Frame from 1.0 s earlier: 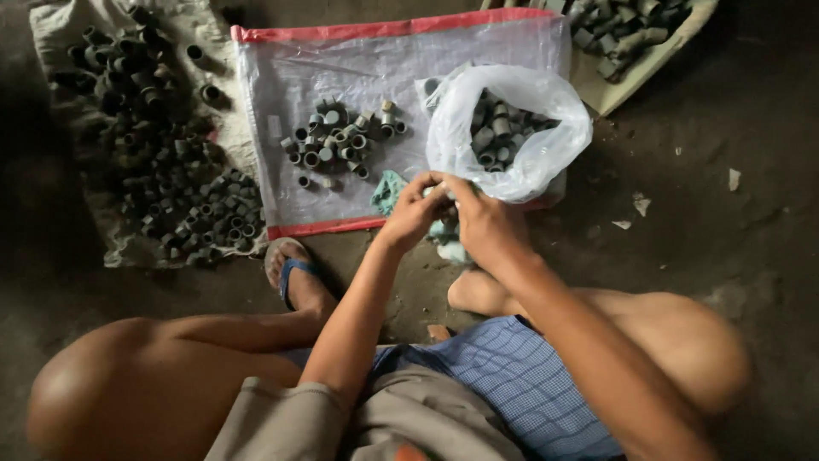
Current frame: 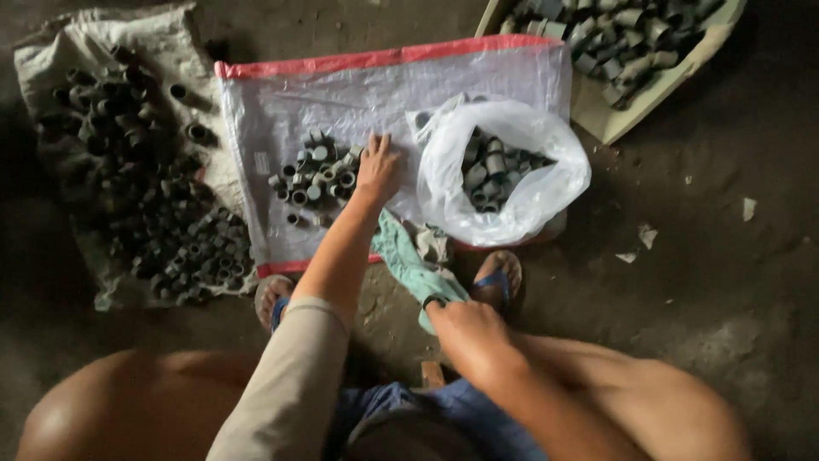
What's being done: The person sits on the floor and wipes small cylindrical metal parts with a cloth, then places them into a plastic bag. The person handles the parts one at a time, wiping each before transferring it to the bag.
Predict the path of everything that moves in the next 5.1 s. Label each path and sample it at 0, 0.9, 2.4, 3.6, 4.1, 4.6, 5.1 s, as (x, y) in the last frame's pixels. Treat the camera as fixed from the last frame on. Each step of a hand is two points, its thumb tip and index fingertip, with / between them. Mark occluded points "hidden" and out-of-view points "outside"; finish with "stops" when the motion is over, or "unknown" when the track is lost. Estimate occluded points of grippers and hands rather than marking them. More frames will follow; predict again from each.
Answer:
green cloth: (412, 266) (404, 273) (367, 268) (412, 260) (410, 254) (414, 286) (429, 280)
small dark cylindrical fitting: hidden (352, 156) (429, 249) hidden hidden hidden hidden
gray and tan pipe fitting: (354, 175) (354, 175) (354, 175) (385, 131) (381, 173) (381, 288) (398, 290)
left hand: (404, 165)/(403, 154) (367, 183)/(368, 176) (436, 223)/(439, 223) (385, 153)/(402, 136) (385, 166)/(386, 163) (406, 231)/(409, 229) (396, 227)/(420, 236)
right hand: (450, 323)/(440, 320) (449, 337)/(446, 310) (440, 265)/(429, 220) (446, 323)/(426, 313) (462, 287)/(430, 248) (419, 260)/(416, 210) (427, 256)/(439, 224)

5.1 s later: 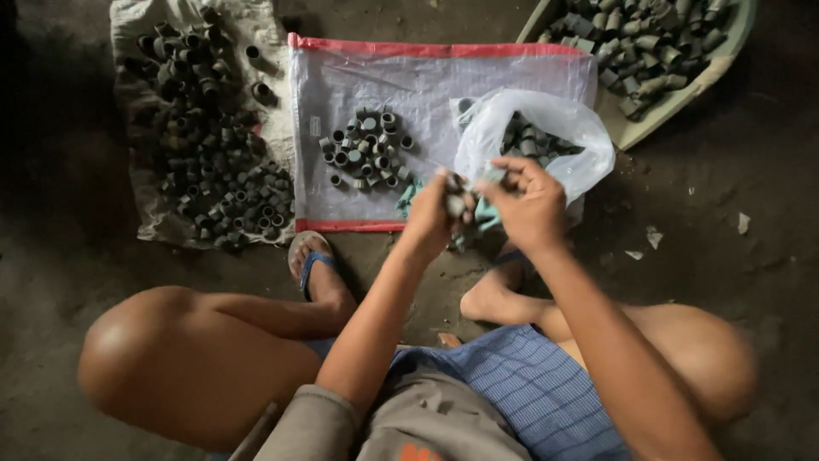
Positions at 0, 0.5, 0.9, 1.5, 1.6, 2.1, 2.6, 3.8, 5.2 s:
green cloth: (479, 209) (468, 209) (462, 194) (465, 207) (465, 216) (474, 205) (434, 206) (440, 215) (433, 187)
gray and tan pipe fitting: (458, 202) (456, 187) (452, 193) (457, 186) (455, 191) (463, 186) (476, 202) hidden hidden
small dark cylindrical fitting: hidden hidden hidden hidden hidden hidden hidden (391, 129) (488, 188)
left hand: (446, 171)/(465, 184) (433, 170)/(454, 176) (431, 169)/(454, 178) (441, 168)/(452, 181) (441, 169)/(450, 175) (460, 170)/(465, 177) (472, 189)/(472, 197) (397, 146)/(408, 132) (485, 170)/(491, 166)
right hand: (480, 185)/(493, 158) (468, 194)/(468, 169) (453, 200)/(453, 180) (459, 194)/(459, 176) (467, 187)/(458, 177) (491, 182)/(496, 145) (475, 213)/(480, 187) (472, 280)/(475, 262) (495, 184)/(494, 154)

